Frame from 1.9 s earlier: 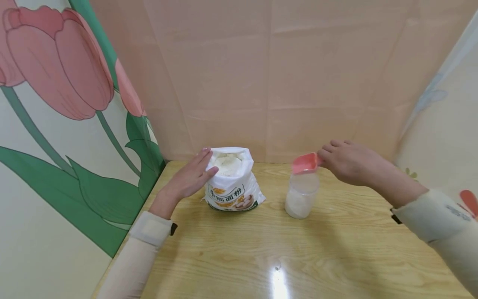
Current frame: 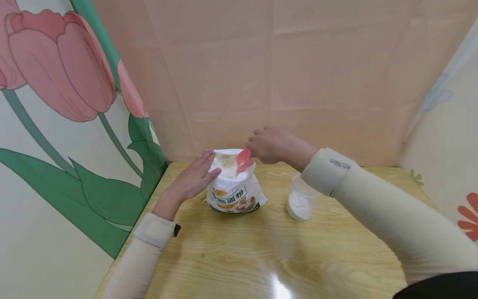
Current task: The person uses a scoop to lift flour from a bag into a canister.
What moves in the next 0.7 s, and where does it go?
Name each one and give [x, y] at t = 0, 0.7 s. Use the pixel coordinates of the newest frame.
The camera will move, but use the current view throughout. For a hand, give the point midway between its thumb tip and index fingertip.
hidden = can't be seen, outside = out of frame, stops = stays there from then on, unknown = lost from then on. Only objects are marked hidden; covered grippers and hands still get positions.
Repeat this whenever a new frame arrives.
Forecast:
pink plastic scoop: [245, 160] [237, 171]
right hand: [261, 155] [254, 163]

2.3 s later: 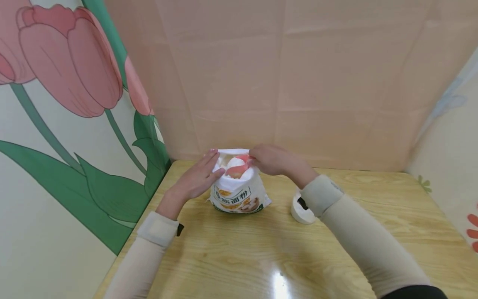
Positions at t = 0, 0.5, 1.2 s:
pink plastic scoop: [239, 165] [240, 163] [249, 158]
right hand: [260, 163] [262, 163] [270, 160]

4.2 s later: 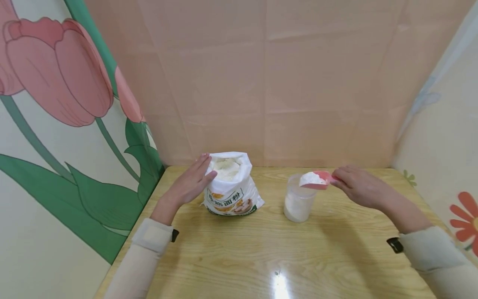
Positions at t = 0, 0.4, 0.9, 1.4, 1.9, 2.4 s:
pink plastic scoop: [317, 180] [318, 182] [311, 184] stops
right hand: [342, 185] [341, 185] [327, 181] [321, 178] stops

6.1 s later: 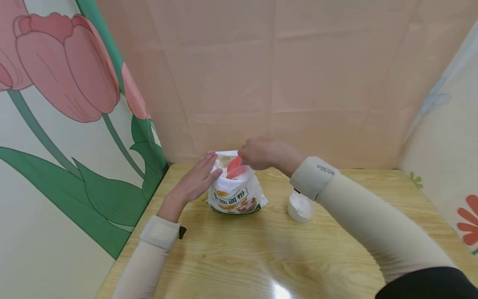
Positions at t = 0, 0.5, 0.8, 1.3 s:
pink plastic scoop: [236, 168] [231, 170] [227, 173] [227, 173]
right hand: [253, 163] [245, 168] [242, 173] [241, 175]

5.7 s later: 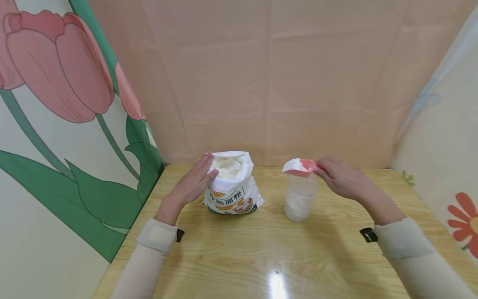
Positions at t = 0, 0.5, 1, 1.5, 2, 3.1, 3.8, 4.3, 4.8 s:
pink plastic scoop: [302, 168] [312, 173] [315, 177] [317, 180] [317, 182] [314, 181] stops
right hand: [324, 173] [335, 179] [339, 183] [341, 183] [340, 184] [334, 179] [332, 180] [333, 179] [338, 179]

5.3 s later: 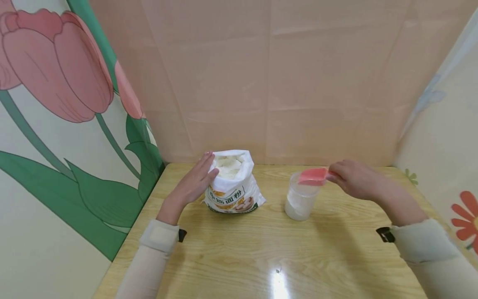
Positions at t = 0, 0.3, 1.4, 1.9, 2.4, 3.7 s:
pink plastic scoop: [315, 176] [309, 176] [297, 169] [290, 167] [280, 163] [245, 162]
right hand: [338, 180] [334, 180] [320, 173] [314, 170] [304, 165] [263, 158]

